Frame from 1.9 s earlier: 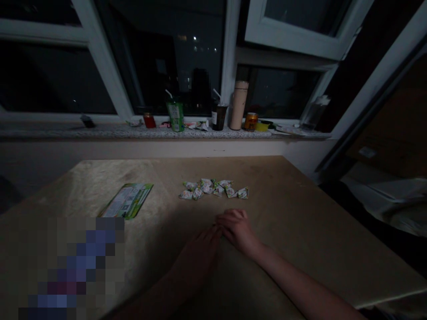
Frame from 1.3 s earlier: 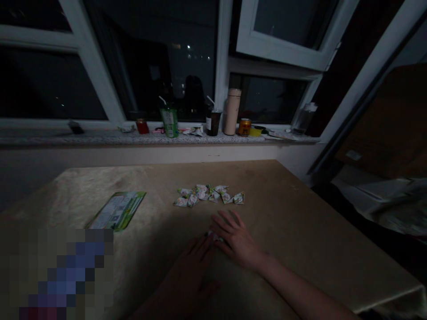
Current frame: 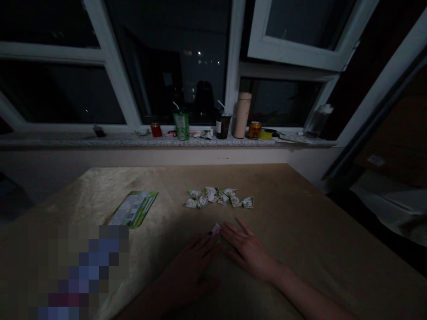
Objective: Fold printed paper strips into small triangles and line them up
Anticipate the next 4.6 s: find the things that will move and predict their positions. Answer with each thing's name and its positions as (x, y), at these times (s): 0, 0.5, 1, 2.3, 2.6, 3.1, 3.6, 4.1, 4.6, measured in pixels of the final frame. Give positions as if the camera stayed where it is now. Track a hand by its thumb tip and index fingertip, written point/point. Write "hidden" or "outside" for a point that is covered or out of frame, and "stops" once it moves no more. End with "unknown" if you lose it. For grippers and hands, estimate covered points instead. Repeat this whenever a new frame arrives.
left hand: (213, 284)/(226, 246) (214, 285)/(225, 243) (211, 275)/(216, 242) (208, 236)/(218, 233) (212, 234)/(217, 230) (211, 230)/(218, 224) (222, 264)/(225, 239) (230, 281)/(225, 241) (231, 282)/(223, 240)
right hand: (227, 252)/(217, 231) (228, 250)/(216, 243) (229, 241)/(223, 241) (221, 249)/(221, 238) (219, 237)/(224, 236) (220, 230)/(224, 232) (220, 227)/(224, 232) (221, 223)/(225, 229) (221, 223)/(224, 229)

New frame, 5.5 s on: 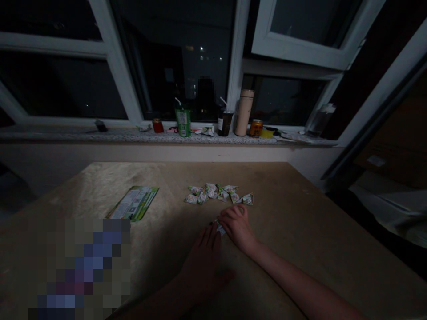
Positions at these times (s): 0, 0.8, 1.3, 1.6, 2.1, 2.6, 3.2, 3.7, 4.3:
left hand: (232, 275)/(222, 234) (230, 268)/(223, 230) (234, 269)/(223, 231) (233, 269)/(223, 231) (234, 271)/(225, 230) (228, 265)/(225, 229) stops
right hand: (220, 222)/(217, 223) (220, 222)/(217, 220) (224, 246)/(219, 234) (227, 244)/(219, 232) (227, 239)/(224, 228) (226, 241)/(224, 229) (226, 242)/(223, 227) (224, 243)/(223, 228) (222, 243)/(217, 228)

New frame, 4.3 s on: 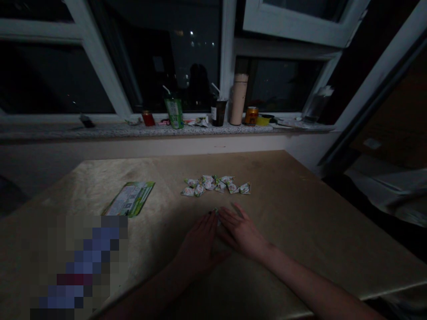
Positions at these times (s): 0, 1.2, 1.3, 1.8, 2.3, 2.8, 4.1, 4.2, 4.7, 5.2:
small white and green printed paper strip: (218, 219) (217, 221) (217, 222) (217, 222) (218, 221) (218, 218) (218, 215) (218, 215) (216, 217) (213, 211)
left hand: (228, 254)/(220, 220) (221, 255)/(217, 220) (221, 254)/(218, 220) (219, 251)/(218, 220) (219, 248)/(218, 218) (221, 251)/(218, 220) (216, 231)/(217, 214) (216, 233)/(217, 215) (217, 229)/(215, 211) (213, 222)/(217, 209)
right hand: (220, 233)/(215, 218) (219, 236)/(213, 214) (219, 237)/(213, 214) (217, 236)/(211, 214) (218, 239)/(212, 214) (223, 230)/(215, 218) (226, 220)/(222, 212) (225, 221)/(221, 213) (220, 227)/(215, 209) (222, 229)/(212, 214)

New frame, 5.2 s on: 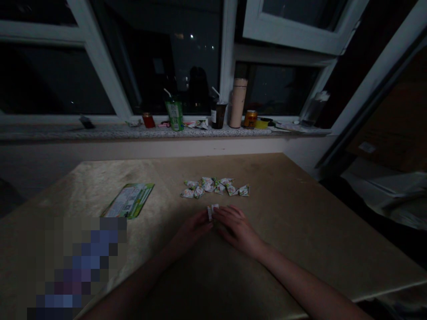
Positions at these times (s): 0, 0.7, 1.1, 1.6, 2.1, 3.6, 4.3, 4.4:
small white and green printed paper strip: (213, 212) (216, 219) (216, 220) (217, 222) (217, 222) (215, 219) stops
left hand: (213, 224)/(216, 210) (211, 231)/(215, 221) (205, 228)/(214, 223) (207, 232)/(215, 227) (207, 228)/(215, 227) (211, 223)/(216, 218) (229, 265)/(224, 231) (230, 265)/(224, 230)
right hand: (221, 231)/(211, 216) (226, 224)/(216, 225) (226, 222)/(218, 223) (225, 227)/(219, 223) (222, 233)/(217, 227) (219, 215)/(220, 218) stops

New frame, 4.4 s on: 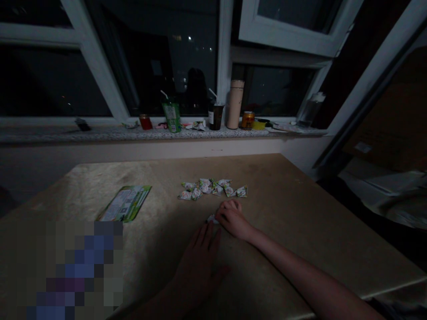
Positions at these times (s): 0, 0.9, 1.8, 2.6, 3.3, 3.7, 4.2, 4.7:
left hand: (228, 268)/(222, 232) (229, 270)/(223, 231) (225, 258)/(217, 224) (225, 260)/(217, 225) (226, 258)/(218, 224) (224, 257)/(218, 223) (224, 257)/(218, 224) (219, 253)/(213, 225)
right hand: (217, 216)/(217, 220) (217, 216)/(218, 218) (216, 217)/(216, 218) (221, 233)/(215, 219) (223, 234)/(216, 219) (225, 231)/(219, 224) (221, 235)/(213, 224) (219, 236)/(213, 225)

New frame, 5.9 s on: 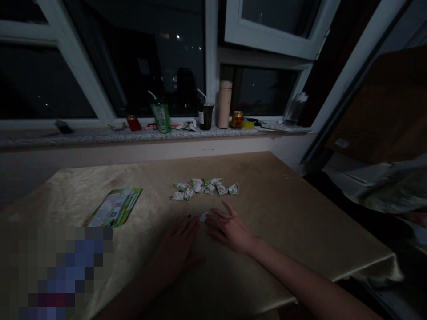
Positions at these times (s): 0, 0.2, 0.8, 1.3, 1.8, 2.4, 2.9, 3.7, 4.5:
left hand: (203, 253)/(201, 224) (200, 250)/(200, 225) (205, 254)/(200, 223) (207, 260)/(209, 222) (208, 258)/(209, 222) (212, 248)/(210, 223) (206, 224)/(212, 216) (206, 219)/(208, 216) (204, 218)/(205, 214)
right hand: (211, 233)/(204, 224) (211, 231)/(204, 224) (211, 233)/(205, 225) (214, 229)/(206, 219) (217, 227)/(209, 222) (218, 230)/(212, 221) (219, 229)/(212, 222) (209, 223)/(208, 217) (202, 223)/(206, 216)

